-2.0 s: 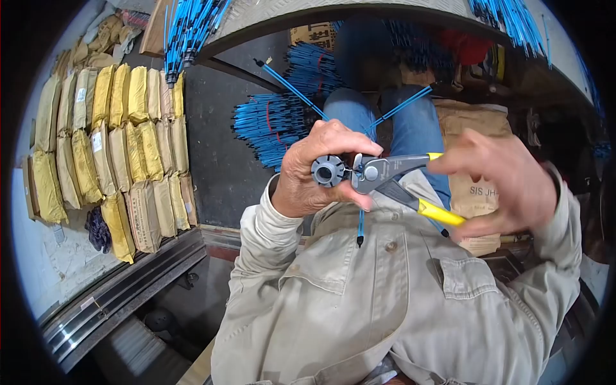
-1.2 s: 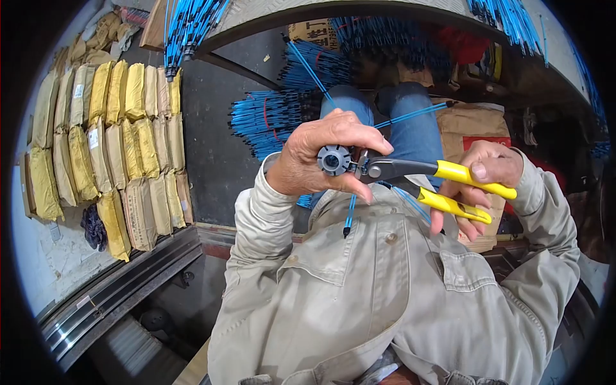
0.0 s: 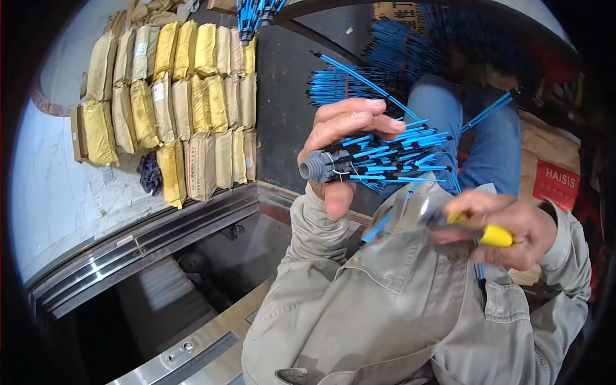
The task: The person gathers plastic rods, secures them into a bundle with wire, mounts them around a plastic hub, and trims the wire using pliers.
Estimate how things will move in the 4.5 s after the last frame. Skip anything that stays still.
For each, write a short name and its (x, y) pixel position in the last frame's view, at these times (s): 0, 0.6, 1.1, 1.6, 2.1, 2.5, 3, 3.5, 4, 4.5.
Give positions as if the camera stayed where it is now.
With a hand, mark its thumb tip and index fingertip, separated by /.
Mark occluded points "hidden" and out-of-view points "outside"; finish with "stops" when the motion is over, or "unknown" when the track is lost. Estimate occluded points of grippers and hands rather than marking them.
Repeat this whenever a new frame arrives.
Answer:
yellow-handled pliers: (462, 226) (370, 114) (392, 115) (481, 150) (483, 169) (477, 171) (496, 217) (468, 223) (460, 212) (403, 100)
blue rod bundle wired to gray plastic hub: (371, 159) (347, 169) (355, 177) (405, 171) (402, 172) (401, 177) (425, 184) (416, 185) (396, 164) (357, 180)
left hand: (331, 230)/(364, 108) (300, 238)/(356, 133) (304, 223)/(371, 166) (397, 232)/(424, 153) (407, 235)/(426, 160) (405, 237)/(418, 157) (423, 248)/(443, 161) (402, 251)/(438, 168) (372, 223)/(422, 147) (408, 216)/(365, 141)
right hand: (476, 262)/(457, 249) (378, 159)/(384, 139) (390, 159)/(394, 145) (512, 139)/(490, 109) (504, 158)/(499, 123) (495, 163)/(495, 143) (512, 271)/(526, 285) (504, 255)/(497, 290) (486, 263)/(494, 272) (385, 173)/(383, 147)

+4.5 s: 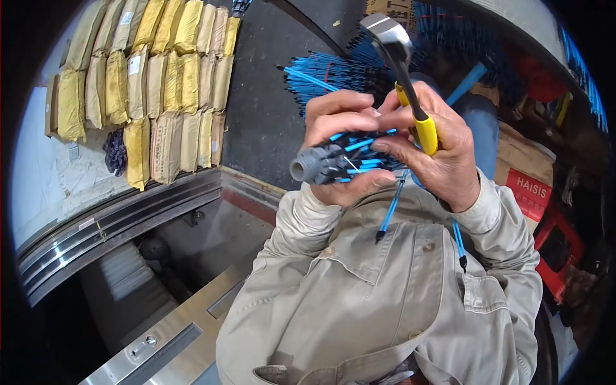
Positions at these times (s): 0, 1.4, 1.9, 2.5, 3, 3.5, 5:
yellow-handled pliers: (406, 82) (478, 108) (475, 105) (479, 167) (469, 161) (471, 149) (490, 168)
blue rod bundle wired to gray plastic hub: (348, 157) (376, 117) (385, 115) (408, 150) (406, 139) (410, 127) (425, 136)
left hand: (400, 199)/(363, 116) (419, 127)/(405, 102) (425, 130)/(411, 102) (445, 180)/(442, 116) (425, 198)/(439, 126) (431, 188)/(443, 116) (448, 196)/(456, 132)
right hand: (377, 153)/(379, 125) (498, 91)/(491, 67) (475, 75)/(477, 69) (505, 228)/(501, 193) (497, 207)/(499, 145) (503, 191)/(507, 130) (512, 227)/(520, 208)

